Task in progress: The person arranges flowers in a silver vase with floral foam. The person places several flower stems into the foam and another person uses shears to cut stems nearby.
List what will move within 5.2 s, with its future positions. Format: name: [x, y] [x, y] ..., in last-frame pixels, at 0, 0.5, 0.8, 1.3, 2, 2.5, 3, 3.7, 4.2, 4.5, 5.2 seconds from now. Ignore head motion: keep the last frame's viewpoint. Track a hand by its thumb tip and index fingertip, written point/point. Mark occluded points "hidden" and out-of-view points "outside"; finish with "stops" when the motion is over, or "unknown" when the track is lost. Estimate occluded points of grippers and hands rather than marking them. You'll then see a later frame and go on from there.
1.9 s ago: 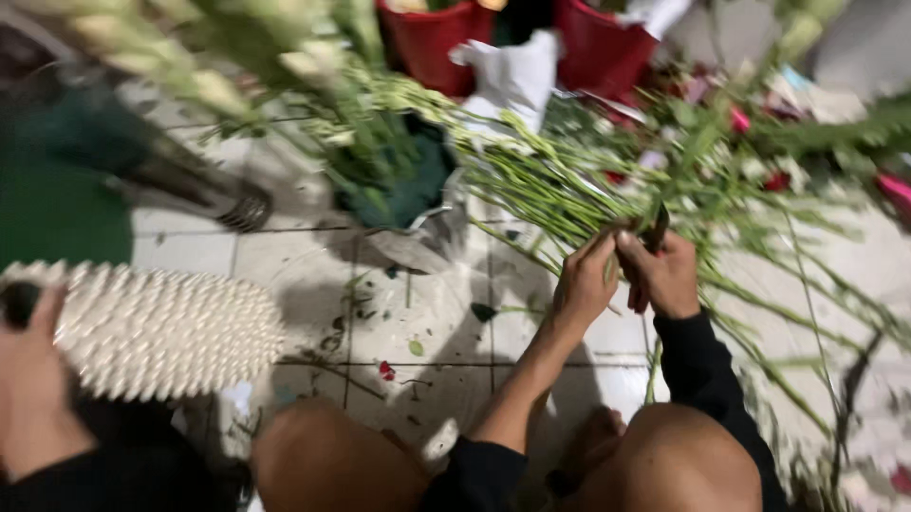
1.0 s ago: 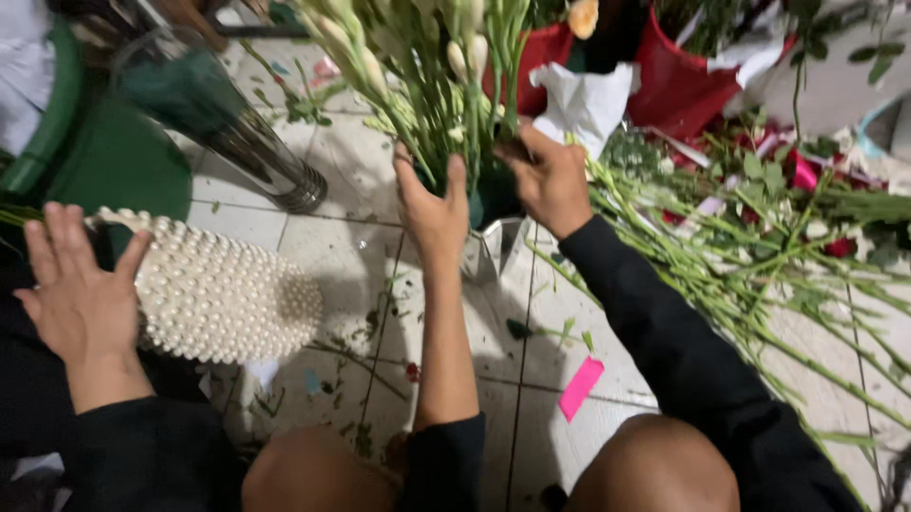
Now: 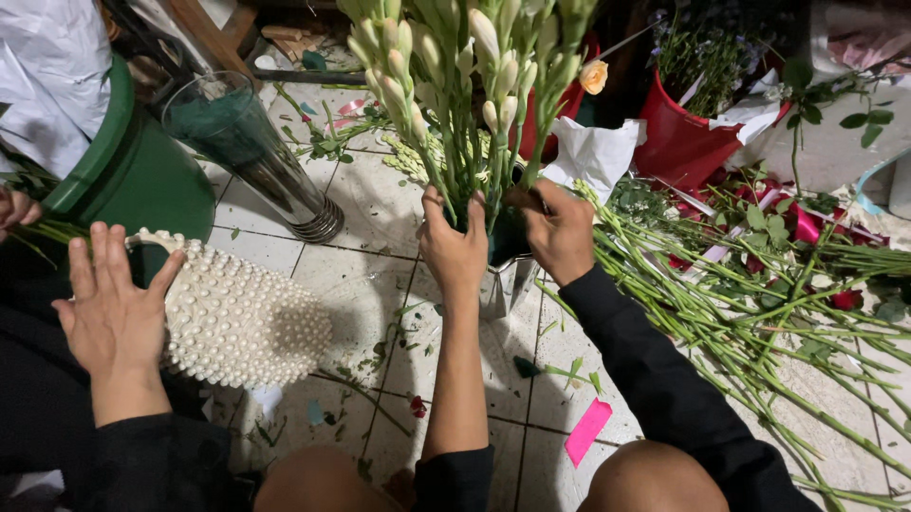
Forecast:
silver vase with foam and flowers: [501, 263] [501, 263] [501, 263] [501, 263] [501, 263] [501, 263] [501, 263] [501, 263] [493, 248] [483, 250] [473, 244]
red-handled cutting tool: [527, 199] [525, 204] [529, 208] [524, 213] [523, 218] [524, 223] [525, 222] [609, 251] [562, 283] [556, 287] [564, 287]
left hand: [476, 200]/[438, 188] [474, 199]/[439, 189] [467, 200]/[438, 190] [468, 200]/[439, 190] [458, 201]/[442, 193] [462, 204]/[454, 206] [463, 204]/[455, 207] [453, 221]/[446, 213] [443, 244]/[421, 220] [421, 237]/[417, 209] [404, 216]/[425, 215]
right hand: [515, 202]/[518, 206] [521, 203]/[516, 212] [525, 205]/[529, 221] [516, 210]/[532, 229] [517, 223]/[531, 237] [520, 230]/[532, 239] [523, 235]/[535, 241] [588, 263]/[586, 228] [553, 230]/[552, 256] [547, 251]/[548, 282] [544, 291]/[565, 319]

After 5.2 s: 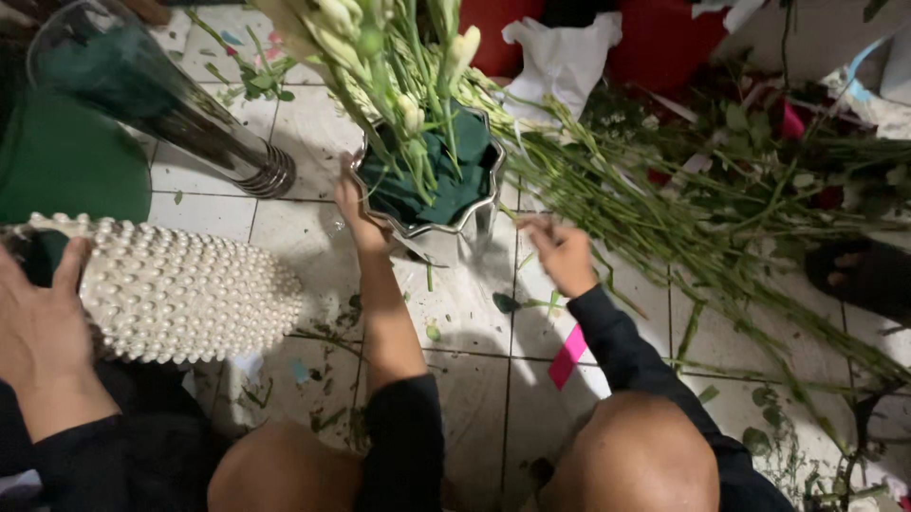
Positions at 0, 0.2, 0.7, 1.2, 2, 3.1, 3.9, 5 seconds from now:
silver vase with foam and flowers: [431, 188] [450, 193] stops
red-handled cutting tool: [538, 223] [553, 236] [580, 271] [630, 291] [714, 324] [628, 250] [522, 69] [504, 124]
tuberose stem with white blossoms: hidden hidden [551, 256] [651, 164] [654, 132] [682, 132] outside outside
left hand: [352, 161]/[378, 157] [385, 242]/[384, 242] [512, 264]/[513, 263] [680, 218]/[678, 208] [722, 230]/[727, 231] [571, 286]/[585, 271] [398, 193]/[394, 194] [407, 141]/[386, 131]
right hand: [517, 230]/[540, 258] [553, 232]/[552, 221] [546, 259]/[549, 274] [727, 367]/[713, 371] [748, 283]/[716, 325] [603, 223]/[597, 225] [493, 86]/[486, 98] [477, 132]/[476, 130]

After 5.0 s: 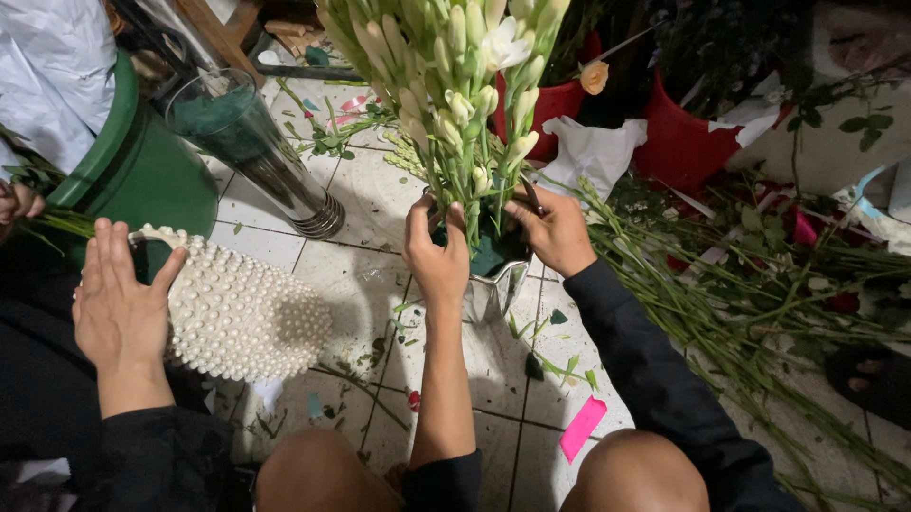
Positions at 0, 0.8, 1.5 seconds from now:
red-handled cutting tool: [531, 199] [522, 217] [531, 211]
right hand: [508, 203]/[507, 201] [507, 221]/[501, 219] [505, 209]/[504, 207]

